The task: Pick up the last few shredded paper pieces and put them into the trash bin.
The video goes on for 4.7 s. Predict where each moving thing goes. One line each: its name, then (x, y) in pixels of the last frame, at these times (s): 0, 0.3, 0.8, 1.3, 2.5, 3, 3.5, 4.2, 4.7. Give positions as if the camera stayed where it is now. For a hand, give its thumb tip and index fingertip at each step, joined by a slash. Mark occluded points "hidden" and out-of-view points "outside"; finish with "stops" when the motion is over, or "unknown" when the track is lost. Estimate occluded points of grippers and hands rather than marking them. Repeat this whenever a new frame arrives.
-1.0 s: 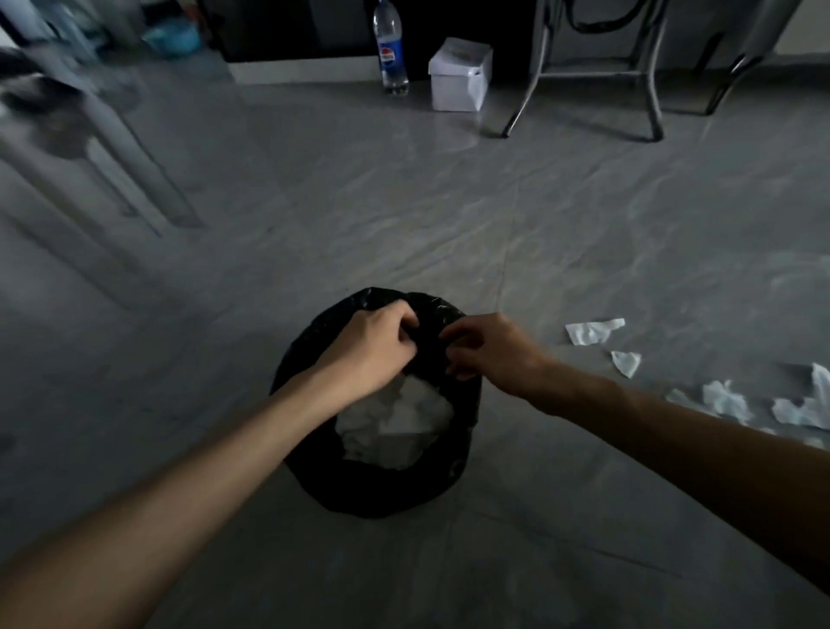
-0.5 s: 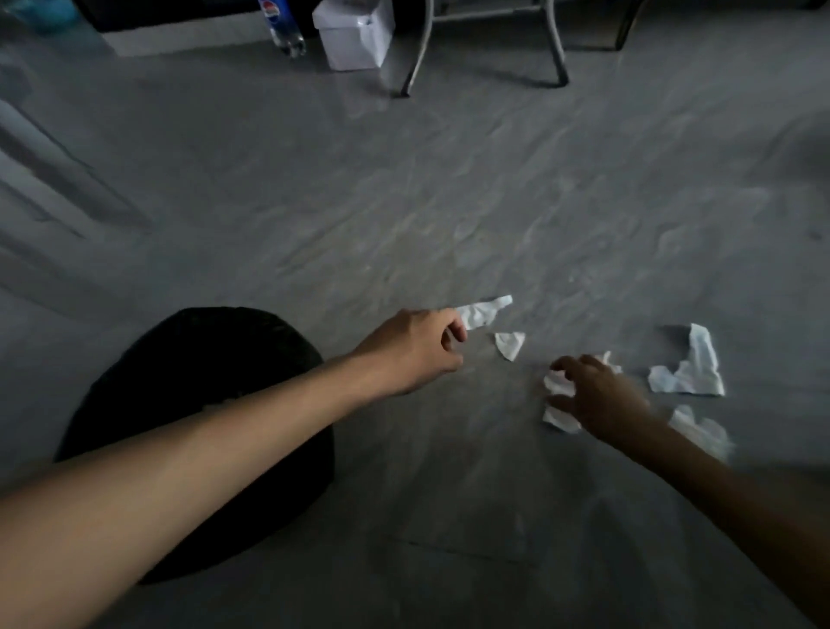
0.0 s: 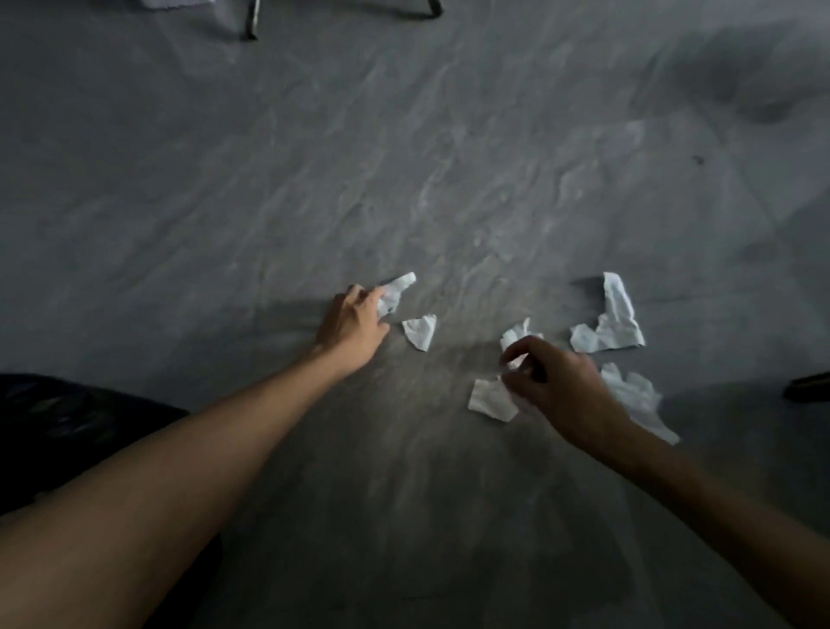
narrow white paper strip: (393, 292) (394, 300) (443, 333) (404, 311) hidden hidden hidden hidden hidden
small triangular paper scrap: (420, 332) (420, 332) (396, 348) (349, 380) hidden hidden hidden hidden hidden
crumpled white paper scrap: (517, 337) (517, 337) (515, 368) (481, 394) outside hidden hidden hidden hidden
flat squarish paper scrap: (493, 399) (493, 399) (493, 399) (471, 417) outside hidden hidden hidden hidden
L-shaped white paper scrap: (613, 323) (613, 323) (613, 323) (613, 323) (613, 323) (613, 323) (613, 323) (607, 339) (559, 312)
wide ragged paper scrap: (638, 399) (638, 399) (638, 399) (638, 399) (638, 399) (638, 399) (638, 399) (705, 417) (602, 398)
left hand: (384, 324)/(381, 299) (391, 310)/(385, 313) (426, 348)/(426, 348) (367, 367)/(360, 363) outside (252, 413)/(261, 375) (583, 379)/(586, 359) (607, 335)/(602, 335) (551, 301)/(554, 288)
right hand: (508, 376)/(506, 366) (527, 360)/(534, 334) (522, 381)/(527, 386) (482, 402)/(483, 393) outside (381, 416)/(360, 408) (637, 421)/(644, 391) (693, 400)/(714, 409) (591, 380)/(573, 376)

